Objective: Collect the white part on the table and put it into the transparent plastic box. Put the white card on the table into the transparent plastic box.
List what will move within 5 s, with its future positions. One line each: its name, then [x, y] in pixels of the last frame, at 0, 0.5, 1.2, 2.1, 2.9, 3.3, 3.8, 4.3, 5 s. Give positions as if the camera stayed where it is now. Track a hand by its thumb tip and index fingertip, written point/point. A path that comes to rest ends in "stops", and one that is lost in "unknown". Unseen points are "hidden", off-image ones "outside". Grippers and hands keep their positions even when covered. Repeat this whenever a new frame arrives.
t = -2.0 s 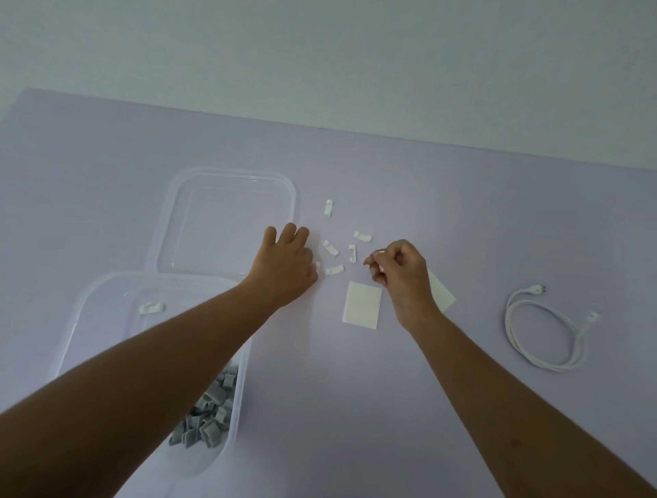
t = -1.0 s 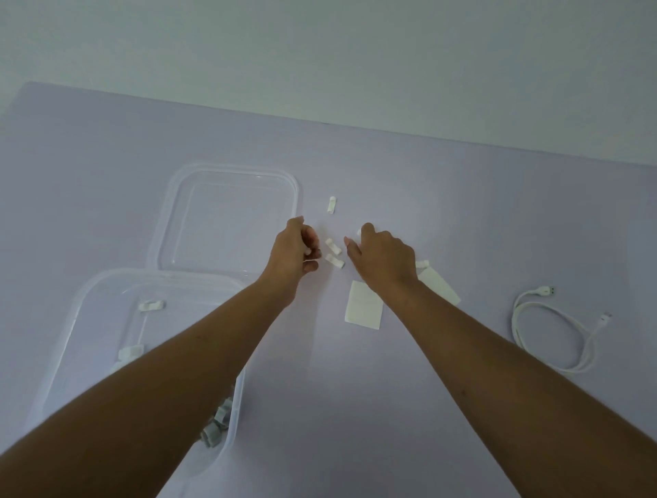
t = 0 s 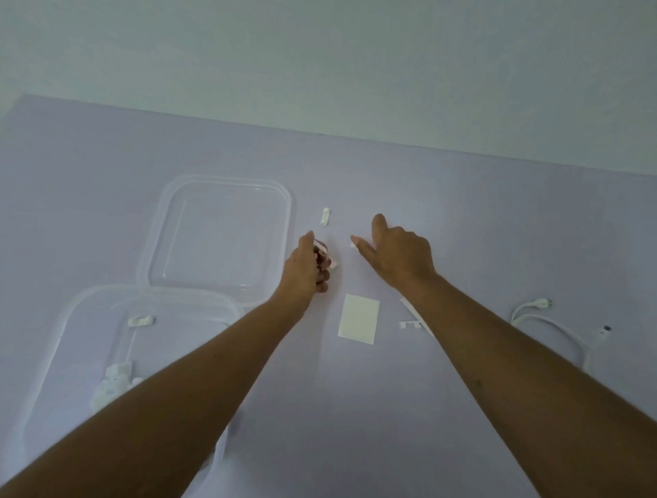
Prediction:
small white plastic clip: [354, 244] [402, 243] hidden hidden hidden hidden hidden hidden hidden
handful of white clips: hidden hidden hidden hidden [107, 316] [121, 362] [130, 328] stops
handful of white clips: hidden [403, 253] hidden hidden [280, 304] [189, 338] [152, 328] stops
left hand: [314, 237]/[332, 257] [338, 222]/[319, 237] [334, 236]/[330, 250] [351, 208]/[328, 213] [91, 301]/[109, 305] [77, 352]/[121, 341] [56, 346]/[103, 349] [318, 328]/[320, 315] [367, 333]/[336, 301]
right hand: [358, 231]/[381, 224] [397, 235]/[407, 245] [403, 328]/[412, 328] [400, 272]/[429, 276] [243, 289]/[228, 295] [154, 313]/[132, 336] [138, 302]/[155, 316] [385, 304]/[392, 298] [419, 324]/[440, 312]

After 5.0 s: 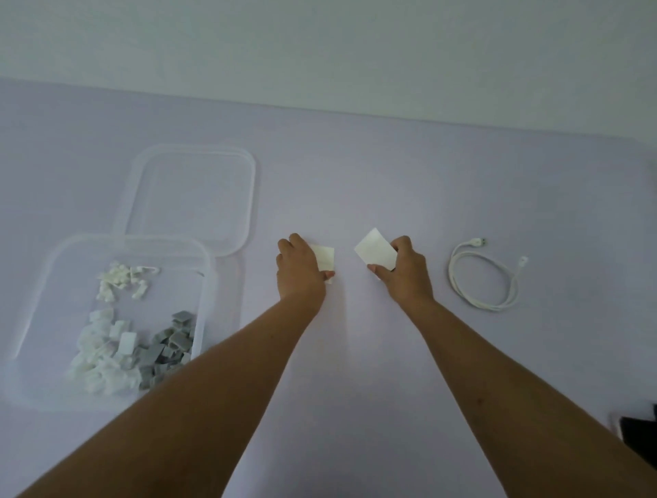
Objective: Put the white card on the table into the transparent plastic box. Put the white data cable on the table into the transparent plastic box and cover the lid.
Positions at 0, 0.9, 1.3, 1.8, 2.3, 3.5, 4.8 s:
white card: [322, 260] [138, 271] [169, 285] [192, 285] stops
white card: [376, 251] [150, 263] [174, 284] [193, 285] stops
coiled white data cable: [485, 276] [485, 276] [485, 276] [485, 276] [485, 276] [394, 213] [304, 179]
left hand: [329, 273]/[300, 248] [127, 273]/[126, 276] [156, 287]/[154, 293] [160, 271]/[147, 258] [386, 231]/[375, 241] [348, 192]/[363, 189] [241, 146]/[244, 129]
right hand: [374, 264]/[392, 252] [154, 264]/[178, 276] [191, 265]/[194, 275] [244, 267]/[236, 271] [454, 270]/[451, 276] [434, 204]/[433, 213] [357, 150]/[361, 169]

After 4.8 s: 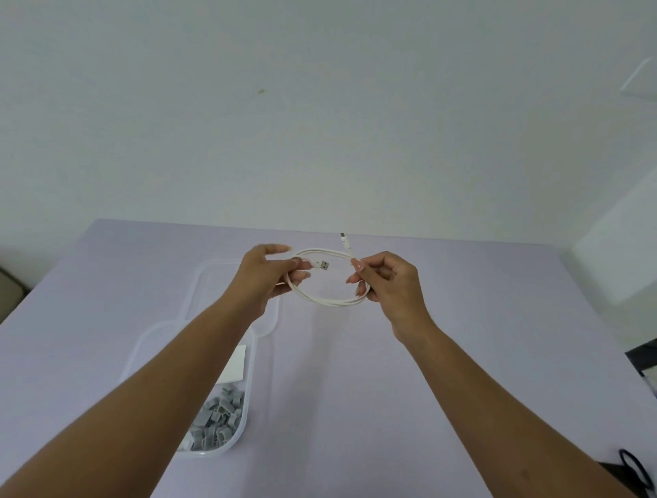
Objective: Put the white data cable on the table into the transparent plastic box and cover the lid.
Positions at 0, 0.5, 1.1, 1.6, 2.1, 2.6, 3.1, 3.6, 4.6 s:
coiled white data cable: [327, 276] [330, 280] [278, 302] [202, 369] [210, 370] stops
transparent plastic lid: [226, 287] [226, 287] [226, 287] [226, 287] [226, 287] [228, 294] [225, 265] [175, 366] [184, 380]
left hand: [295, 261]/[296, 252] [309, 269]/[318, 265] [239, 298]/[248, 284] [168, 363]/[171, 352] [176, 349]/[180, 346] [172, 299]/[171, 304] [154, 257]/[172, 269] [122, 351]/[136, 334] [118, 379]/[120, 355]
right hand: [356, 261]/[358, 270] [357, 259]/[360, 267] [294, 285]/[293, 291] [226, 355]/[231, 353] [231, 339]/[231, 338] [270, 310]/[284, 309] [268, 295]/[271, 278] [239, 346]/[226, 317] [227, 367]/[249, 337]

